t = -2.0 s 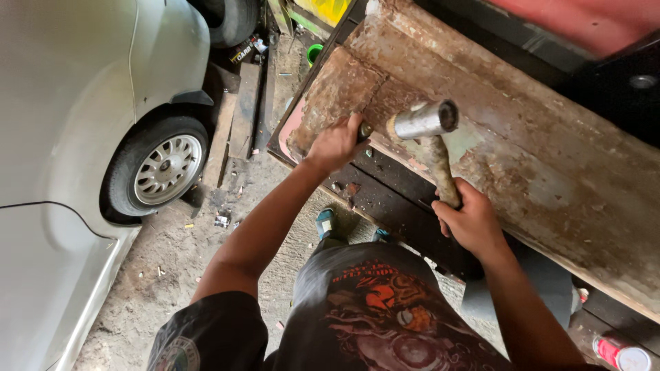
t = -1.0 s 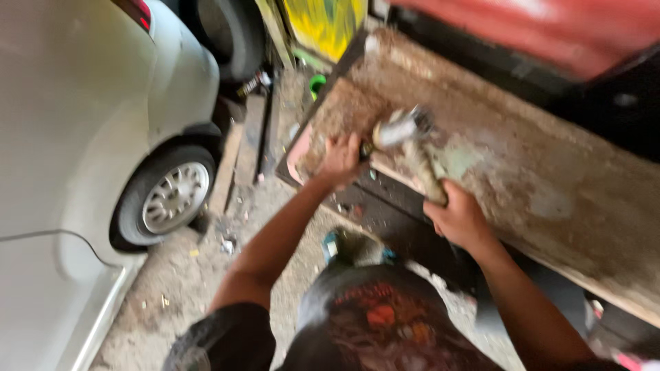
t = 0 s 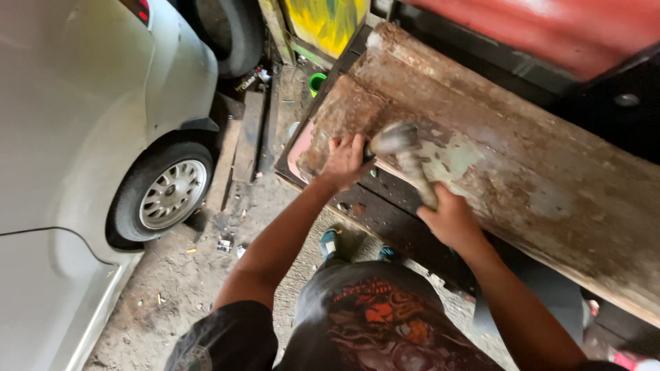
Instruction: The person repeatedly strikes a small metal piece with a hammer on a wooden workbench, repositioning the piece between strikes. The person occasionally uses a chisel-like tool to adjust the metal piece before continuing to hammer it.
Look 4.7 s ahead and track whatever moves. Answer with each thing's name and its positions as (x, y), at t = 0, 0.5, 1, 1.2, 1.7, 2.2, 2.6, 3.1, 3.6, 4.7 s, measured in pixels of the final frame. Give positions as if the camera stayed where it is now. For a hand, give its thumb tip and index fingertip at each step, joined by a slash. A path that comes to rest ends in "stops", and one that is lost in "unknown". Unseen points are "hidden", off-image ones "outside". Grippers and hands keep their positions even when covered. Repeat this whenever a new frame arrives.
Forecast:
metal-headed mallet with wooden handle: (410, 167) (425, 190) (432, 187) (436, 193) (423, 216) (422, 219) (418, 217) (400, 213) (387, 197) (387, 197)
black and yellow screwdriver: (367, 153) (359, 165) (366, 230) (360, 214) (355, 195) (359, 195) (359, 205) (356, 195) (333, 149) (332, 153)
left hand: (376, 163)/(368, 139) (371, 169)/(362, 154) (372, 227)/(373, 215) (371, 216)/(367, 204) (366, 199)/(362, 184) (367, 201)/(355, 180) (366, 213)/(362, 189) (357, 206)/(352, 188) (328, 160)/(333, 134) (332, 165)/(331, 135)
right hand: (423, 207)/(431, 188) (431, 235)/(437, 223) (436, 238)/(443, 227) (439, 240)/(445, 232) (426, 254)/(439, 240) (414, 235)/(426, 224) (412, 225)/(425, 214) (389, 219)/(397, 204) (345, 190)/(357, 156) (349, 188)/(354, 161)

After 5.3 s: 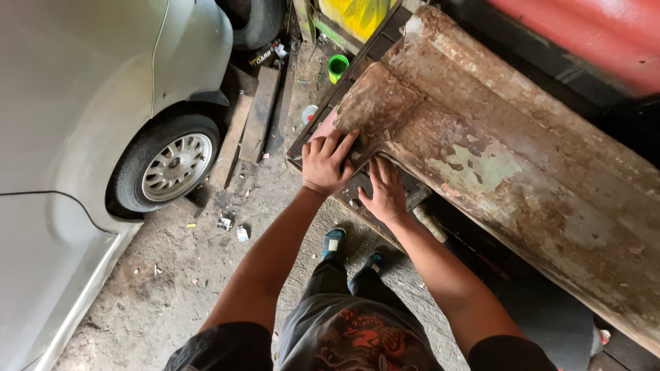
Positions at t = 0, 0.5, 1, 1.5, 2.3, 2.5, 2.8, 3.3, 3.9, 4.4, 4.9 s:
black and yellow screwdriver: (356, 142) (355, 142) (355, 143) (375, 150) (398, 172) (399, 172) (420, 213) (471, 243) (486, 244) (481, 237) (481, 237)
red-handled screwdriver: (489, 264) (489, 264) (489, 264) (489, 264) (489, 264) (489, 264) (489, 264) (489, 264) (489, 264) (487, 266) (475, 249)
left hand: (349, 162)/(355, 128) (347, 164)/(355, 129) (350, 164)/(355, 128) (368, 159)/(365, 136) (352, 145)/(340, 117) (352, 147)/(340, 117) (353, 152)/(347, 125) (368, 224)/(374, 204) (389, 230)/(392, 210) (406, 236)/(411, 214) (390, 199)/(396, 182)
right hand: (358, 187)/(372, 157) (362, 189)/(372, 154) (365, 186)/(373, 152) (381, 154)/(381, 147) (399, 167)/(413, 166) (400, 170)/(413, 168) (420, 223)/(436, 222) (458, 250)/(474, 252) (471, 257)/(477, 247) (474, 268)/(480, 261) (464, 252)/(468, 238)

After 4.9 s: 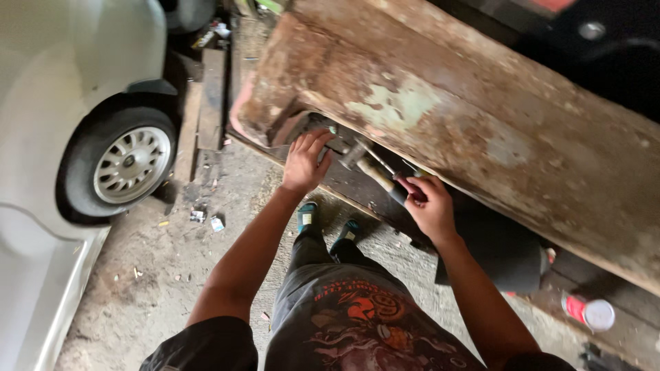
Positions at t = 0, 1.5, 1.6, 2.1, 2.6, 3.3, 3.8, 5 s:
red-handled screwdriver: (400, 180) (316, 66) (320, 68) (328, 86) (319, 74) (303, 78) (314, 85) (299, 102)
left hand: (329, 153)/(331, 134) (283, 117)/(269, 83) (281, 115)/(268, 82) (282, 111)/(269, 79) (282, 117)/(270, 81) (285, 119)/(270, 86) (281, 118)/(269, 83) (277, 110)/(273, 83)
right hand: (408, 194)/(410, 179) (332, 69)/(336, 70) (329, 66)/(333, 68) (349, 75)/(353, 80) (351, 66)/(354, 67) (327, 68)/(325, 75) (340, 90)/(341, 93) (327, 112)/(327, 114)

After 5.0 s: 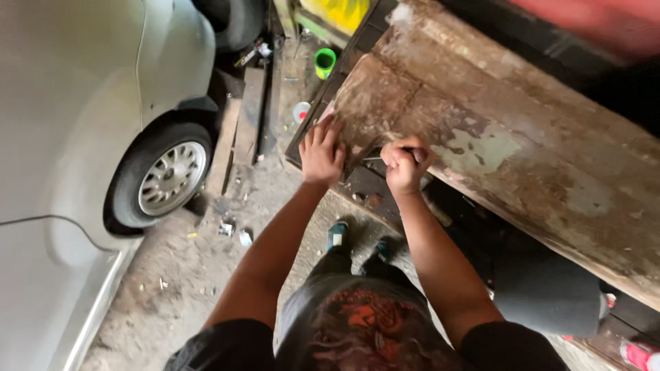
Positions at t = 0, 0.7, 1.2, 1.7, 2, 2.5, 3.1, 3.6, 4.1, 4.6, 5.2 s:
metal-headed mallet with wooden handle: (437, 213) (437, 213) (437, 213) (444, 214) (447, 218) (500, 217) (535, 257) (547, 242) (527, 201) (571, 199) (546, 205)
red-handled screwdriver: (400, 156) (392, 143) (390, 145) (372, 157) (360, 162) (363, 152) (377, 146) (374, 139) (375, 138) (385, 151) (387, 135)
left hand: (341, 144)/(341, 119) (386, 154)/(390, 135) (393, 154)/(396, 132) (379, 165)/(375, 146) (372, 169)/(364, 145) (377, 159)/(368, 138) (385, 154)/(382, 132) (382, 150)/(374, 140) (385, 152)/(380, 130) (388, 156)/(384, 143) (399, 148)/(390, 120)
right hand: (398, 152)/(398, 154) (388, 148)/(401, 137) (416, 164)/(413, 145) (435, 230)/(445, 211) (437, 229)/(450, 212) (450, 216)/(456, 205) (460, 223)/(469, 206) (466, 215)/(476, 195) (470, 215)/(473, 196) (488, 214)/(491, 203) (476, 216)/(482, 197)

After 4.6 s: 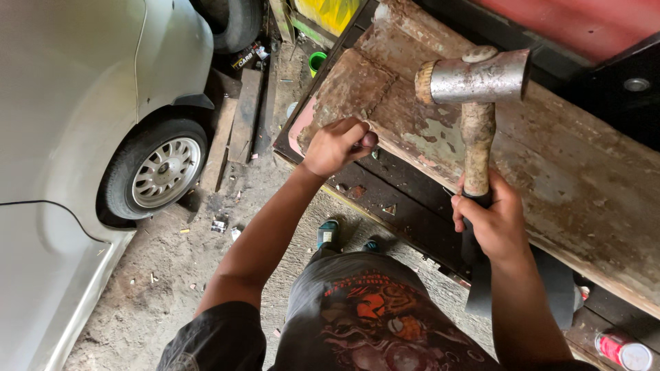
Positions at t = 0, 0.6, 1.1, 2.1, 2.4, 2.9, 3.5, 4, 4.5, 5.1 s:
metal-headed mallet with wooden handle: (477, 139) (454, 145) (435, 134) (418, 135) (435, 137) (450, 141) (443, 139) (419, 123) (450, 126) (463, 128)
red-handled screwdriver: (364, 140) (367, 125) (362, 124) (355, 129) (341, 144) (353, 141) (365, 123) (365, 114) (369, 118) (369, 119)
left hand: (367, 145)/(363, 132) (378, 138)/(370, 111) (372, 132)/(358, 118) (365, 132)/(352, 120) (358, 146)/(343, 133) (362, 142)/(349, 136) (373, 128)/(359, 118) (380, 120)/(368, 110) (377, 126)/(363, 115) (377, 126)/(361, 118)
right hand: (456, 197)/(459, 186) (446, 199)/(451, 182) (430, 184)/(440, 172) (411, 181)/(418, 172) (425, 190)/(430, 178) (432, 197)/(439, 188) (432, 186)/(447, 176) (424, 174)/(435, 166) (437, 182)/(441, 172) (443, 185)/(449, 176)

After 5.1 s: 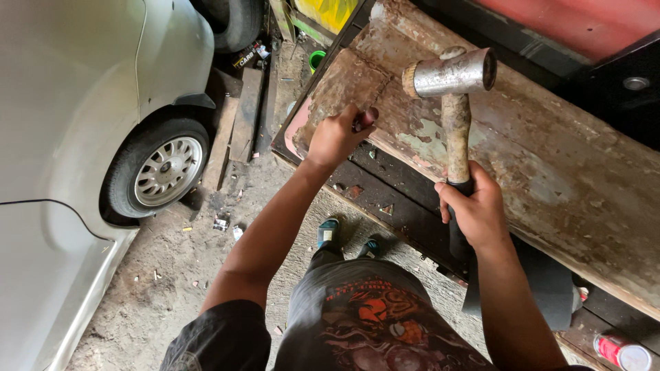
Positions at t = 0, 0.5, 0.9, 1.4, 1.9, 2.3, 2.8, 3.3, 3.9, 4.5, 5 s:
metal-headed mallet with wooden handle: (457, 129) (454, 133) (458, 131) (453, 132) (457, 133) (456, 134) (457, 131) (425, 140) (438, 161) (433, 165) (425, 166)
red-handled screwdriver: (365, 118) (363, 124) (361, 127) (362, 130) (362, 133) (364, 132) (365, 131) (344, 131) (340, 139) (316, 143) (311, 152)
left hand: (373, 126)/(357, 118) (370, 132)/(355, 122) (368, 137)/(355, 126) (370, 138)/(358, 128) (370, 142)/(358, 130) (369, 138)/(358, 130) (368, 139)/(358, 127) (354, 139)/(342, 130) (356, 146)/(343, 136) (335, 145)/(323, 129) (327, 154)/(316, 138)
right hand: (438, 186)/(444, 177) (437, 190)/(442, 179) (438, 189)/(443, 178) (436, 189)/(440, 179) (438, 191)/(442, 178) (438, 192)/(443, 181) (438, 188)/(447, 181) (428, 199)/(433, 176) (436, 218)/(439, 200) (428, 221)/(431, 208) (424, 223)/(425, 209)

